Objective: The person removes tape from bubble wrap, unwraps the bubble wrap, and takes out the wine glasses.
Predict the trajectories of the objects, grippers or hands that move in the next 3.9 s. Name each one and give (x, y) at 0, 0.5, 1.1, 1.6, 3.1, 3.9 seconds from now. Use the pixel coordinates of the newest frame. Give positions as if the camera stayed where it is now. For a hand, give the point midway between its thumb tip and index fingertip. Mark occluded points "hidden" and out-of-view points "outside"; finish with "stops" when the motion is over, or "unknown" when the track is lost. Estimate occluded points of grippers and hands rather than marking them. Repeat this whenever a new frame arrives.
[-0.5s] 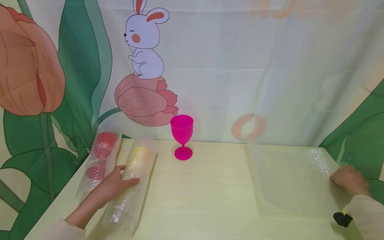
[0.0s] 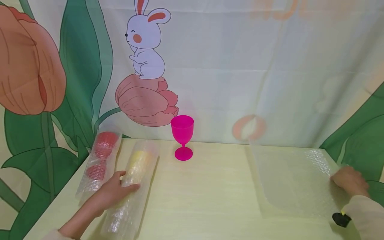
yellow wine glass in bubble wrap: (132, 189) (133, 191) (134, 193) (137, 194) (144, 198) (151, 200)
left hand: (135, 172) (135, 175) (136, 177) (137, 178) (143, 187) (149, 190)

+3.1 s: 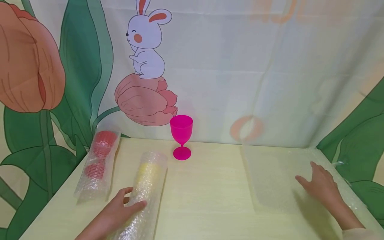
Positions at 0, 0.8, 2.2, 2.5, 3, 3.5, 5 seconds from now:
yellow wine glass in bubble wrap: (143, 197) (150, 199) (165, 201) (169, 200) (176, 200) (179, 200) (186, 201)
left hand: (142, 186) (148, 189) (161, 192) (163, 192) (170, 193) (171, 193) (179, 191)
right hand: (289, 163) (265, 170) (228, 184) (222, 187) (205, 197) (191, 204) (187, 219)

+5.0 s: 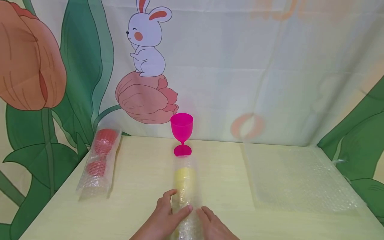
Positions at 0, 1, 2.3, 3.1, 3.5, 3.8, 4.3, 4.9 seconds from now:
yellow wine glass in bubble wrap: (186, 199) (189, 198) (193, 200) (195, 199) stops
left hand: (180, 188) (183, 194) (191, 195) (192, 193) (193, 192) (192, 192) (193, 193) (195, 194)

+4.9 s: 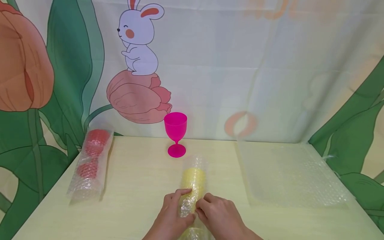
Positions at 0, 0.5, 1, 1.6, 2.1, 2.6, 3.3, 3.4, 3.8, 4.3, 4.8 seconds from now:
right hand: (193, 200) (195, 201) (195, 200) (197, 201) (192, 200) (194, 200) (187, 199) (188, 197) (189, 198) (193, 189) (197, 186)

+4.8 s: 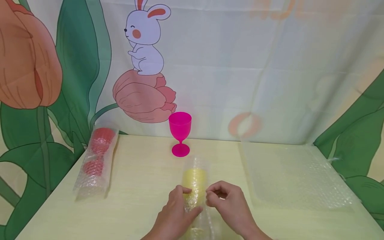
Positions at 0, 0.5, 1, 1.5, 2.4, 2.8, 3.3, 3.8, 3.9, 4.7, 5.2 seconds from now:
left hand: (192, 190) (190, 189) (189, 189) (190, 187) (191, 187) (190, 187) (190, 180) stops
right hand: (201, 185) (210, 183) (218, 184) (219, 185) (201, 182) (204, 181) (204, 181) (204, 181) (204, 181) (196, 176) (194, 175)

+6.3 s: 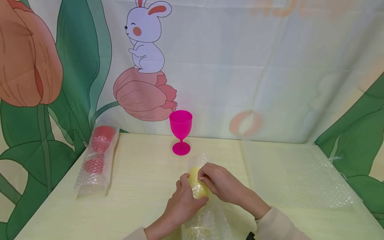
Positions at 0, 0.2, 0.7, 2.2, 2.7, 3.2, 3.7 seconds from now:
right hand: (196, 173) (196, 173) (199, 171) (211, 170) (221, 172) (224, 173) (226, 175)

